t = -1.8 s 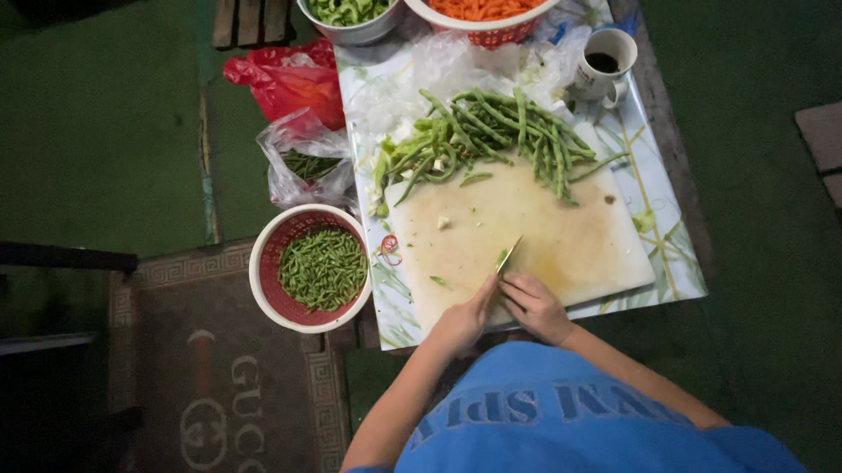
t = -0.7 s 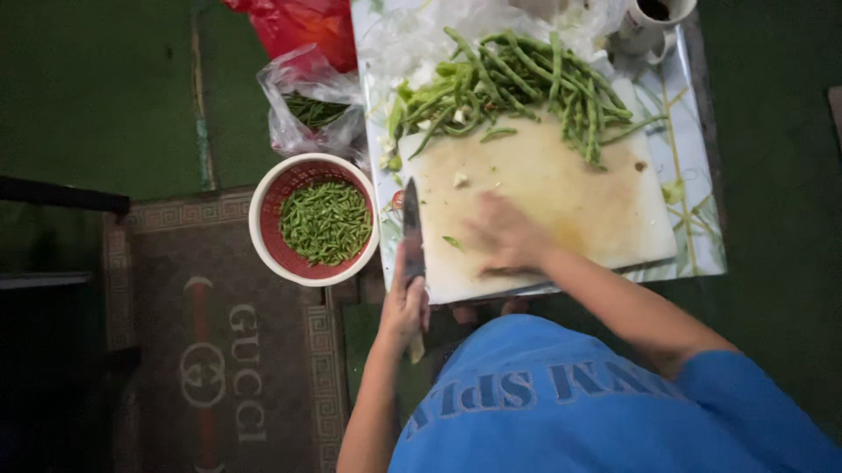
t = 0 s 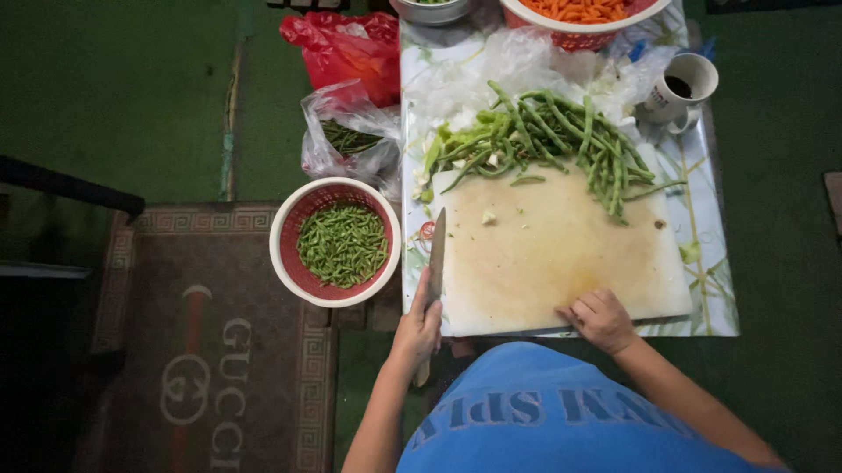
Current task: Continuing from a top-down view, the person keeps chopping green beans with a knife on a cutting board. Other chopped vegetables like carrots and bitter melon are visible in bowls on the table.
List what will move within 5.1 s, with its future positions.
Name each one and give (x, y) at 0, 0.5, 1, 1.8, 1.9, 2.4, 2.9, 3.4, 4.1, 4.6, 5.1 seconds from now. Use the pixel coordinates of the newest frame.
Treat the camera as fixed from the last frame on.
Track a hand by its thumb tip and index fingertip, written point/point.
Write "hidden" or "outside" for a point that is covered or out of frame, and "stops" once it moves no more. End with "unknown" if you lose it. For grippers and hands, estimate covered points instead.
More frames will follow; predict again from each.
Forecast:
kitchen knife with yellow handle: (433, 286) (383, 313) (384, 319) (500, 309) (504, 308) (484, 303) (401, 326) (393, 315) (487, 290) (511, 271) (509, 268)
sliced green bean: (475, 259) (450, 245) hidden hidden hidden hidden hidden hidden hidden hidden hidden
short green bean piece: (528, 180) (528, 180) (532, 176) (538, 266) (542, 264) (542, 268) hidden hidden hidden hidden hidden
left hand: (438, 304)/(427, 271) (384, 328)/(363, 300) (384, 334)/(360, 304) (491, 330)/(504, 300) (493, 334)/(508, 302) (497, 324)/(495, 284) (409, 346)/(385, 313) (393, 333)/(373, 300) (488, 319)/(492, 282) (507, 303)/(516, 271) (492, 289)/(513, 286)
right hand: (557, 309)/(575, 312) (447, 210)/(450, 227) (536, 185)/(527, 177) (532, 284)/(532, 278) (531, 284)/(531, 277) (540, 287)/(536, 276) (423, 234)/(410, 227) (509, 170)/(510, 163) (539, 285)/(539, 273) (545, 286)/(544, 275) (541, 290)/(542, 279)

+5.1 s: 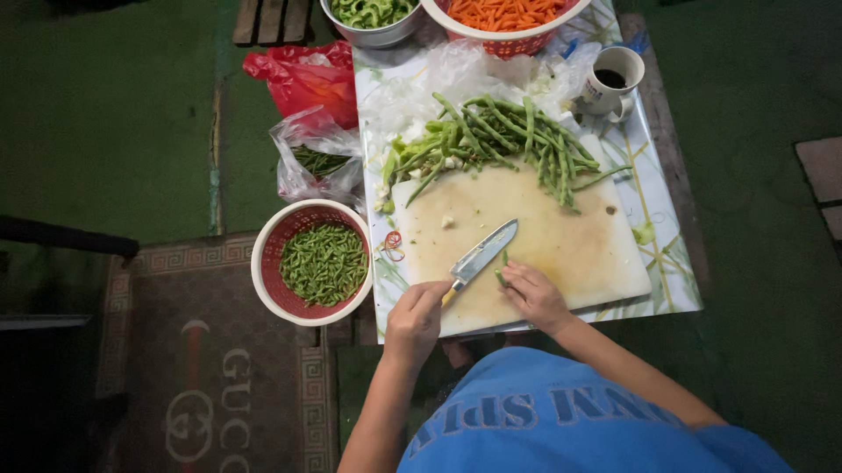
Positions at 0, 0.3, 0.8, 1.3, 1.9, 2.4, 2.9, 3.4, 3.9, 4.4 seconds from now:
kitchen knife with yellow handle: (468, 269) (468, 268) (469, 268) (469, 268) (468, 265) (473, 285) (493, 283) (492, 294) (498, 288) (504, 276)
left hand: (438, 289)/(456, 284) (443, 300)/(454, 295) (424, 295)/(428, 283) (421, 291)/(434, 301) (475, 288)/(475, 270) (470, 309)/(465, 290) (481, 325)/(491, 279) (478, 335)/(487, 292) (485, 329)/(496, 284) (494, 314)/(505, 273)

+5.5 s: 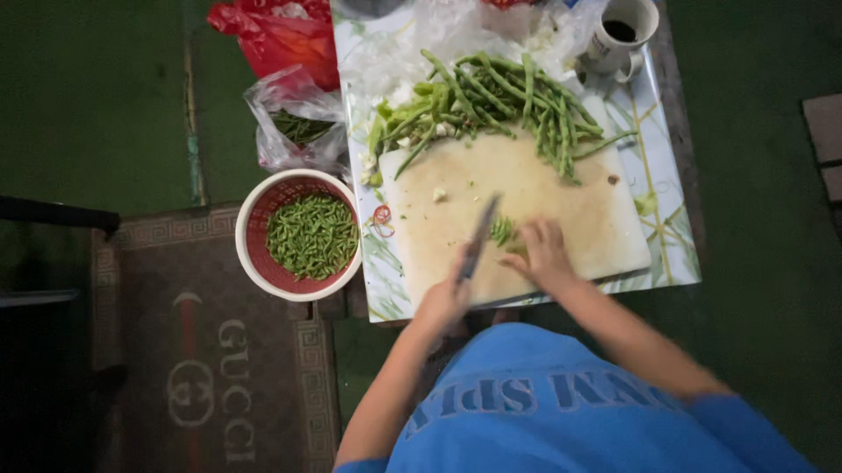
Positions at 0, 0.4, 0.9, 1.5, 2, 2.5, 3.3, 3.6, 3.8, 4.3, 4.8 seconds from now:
kitchen knife with yellow handle: (471, 260) (371, 284) (304, 298) (302, 289) (439, 257) (461, 262) (477, 254) (475, 264) (484, 246) (487, 248) (395, 278)
pair of short green bean pieces: (501, 231) (469, 235) (427, 239) hidden hidden hidden hidden hidden hidden hidden hidden
green bean: (410, 156) (410, 156) (410, 156) (442, 203) (472, 248) (482, 257) (486, 235) (490, 233) (482, 229) (476, 231) hidden
left hand: (469, 284)/(466, 249) (376, 306)/(353, 275) (315, 317)/(285, 292) (312, 308)/(286, 286) (433, 282)/(438, 246) (449, 302)/(455, 262) (468, 293)/(476, 255) (461, 309)/(471, 264) (478, 279)/(484, 240) (474, 284)/(487, 243) (402, 297)/(379, 263)
right hand: (502, 257)/(519, 227) (513, 275)/(508, 262) (418, 200)/(427, 226) (428, 160)/(421, 151) (463, 309)/(467, 257) (476, 296)/(473, 251) (477, 282)/(480, 249) (482, 267)/(484, 246) (487, 267)/(486, 251) (487, 263)/(485, 257) (434, 289)/(426, 264)

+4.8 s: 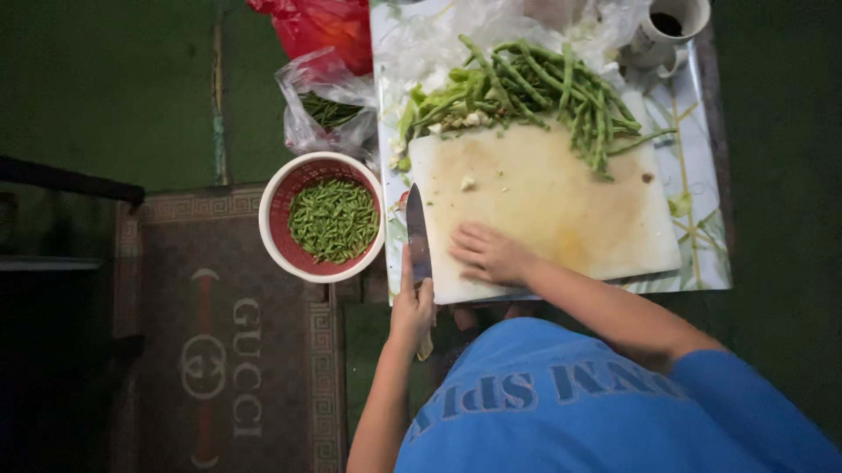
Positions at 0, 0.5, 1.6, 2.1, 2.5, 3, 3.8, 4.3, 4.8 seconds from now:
kitchen knife with yellow handle: (420, 263) (371, 285) (358, 265) (491, 242) (502, 243) (507, 233) (509, 246) (513, 234) (521, 231)
green bean: hidden hidden hidden (517, 228) (519, 223) (519, 215) (522, 211) stops
left hand: (426, 281)/(404, 247) (381, 300)/(353, 271) (367, 280)/(343, 252) (482, 272)/(492, 234) (485, 285)/(497, 244) (496, 266)/(504, 224) (485, 294)/(503, 250) (495, 281)/(507, 235) (505, 273)/(519, 232)
right hand: (456, 276)/(449, 251) (545, 264)/(567, 273) (500, 153)/(504, 154) (510, 265)/(517, 227) (500, 258)/(514, 216) (509, 253)/(518, 223) (511, 249)/(518, 227) (521, 246)/(519, 232) (517, 243)/(519, 233)

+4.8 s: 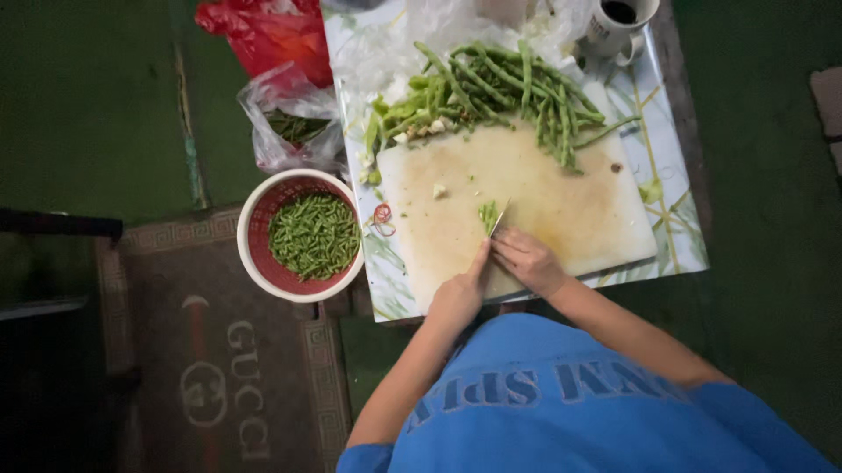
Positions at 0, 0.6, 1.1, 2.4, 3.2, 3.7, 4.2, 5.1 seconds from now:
kitchen knife with yellow handle: (489, 240) (488, 262) (486, 262) (487, 249) (491, 245) (469, 250) (455, 256) (506, 246)
long green bean: hidden hidden (572, 165) (503, 251) (508, 226) (508, 226) (504, 226) (506, 265)
left hand: (477, 284)/(487, 242) (486, 288)/(492, 252) (486, 293)/(485, 255) (498, 284)/(487, 237) (498, 273)/(489, 234) (482, 273)/(465, 242) (465, 275)/(448, 251) (489, 284)/(507, 246)
right hand: (487, 252)/(487, 242) (554, 137)/(568, 96) (562, 160)/(558, 147) (509, 250)/(506, 243) (576, 267)/(573, 266) (663, 160)/(643, 156) (504, 236)/(496, 224) (495, 283)/(503, 253)

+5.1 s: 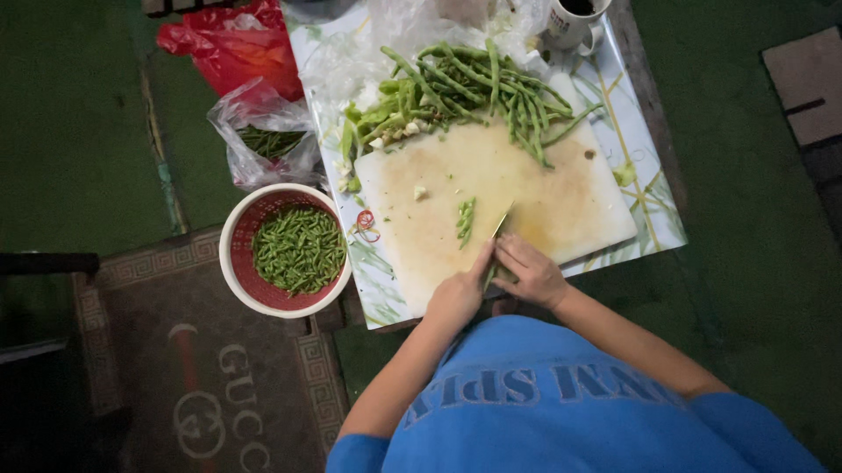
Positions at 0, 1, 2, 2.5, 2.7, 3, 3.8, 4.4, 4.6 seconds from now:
kitchen knife with yellow handle: (492, 242) (483, 267) (473, 259) (473, 254) (478, 257) (477, 255) (382, 284) (315, 324) (297, 339)
green bean: (464, 219) (464, 219) (464, 219) (464, 219) (464, 219) (464, 219) (433, 226) (406, 231) (288, 247)
long green bean: (495, 260) (492, 258) (482, 235) (482, 235) (477, 234) (475, 231) (491, 267) (407, 240) (284, 256)
left hand: (480, 281)/(493, 242) (459, 313)/(478, 274) (461, 299)/(475, 259) (458, 295)/(471, 254) (463, 302)/(479, 257) (459, 298)/(474, 258) (394, 300)/(373, 266) (325, 338)/(295, 316) (308, 349)/(272, 330)
right hand: (485, 279)/(491, 249) (493, 267)/(491, 255) (493, 266)/(496, 251) (485, 259)/(485, 251) (481, 256)/(481, 250) (487, 255)/(487, 250) (483, 264)/(476, 252) (391, 210)/(396, 219) (276, 218)/(279, 216)

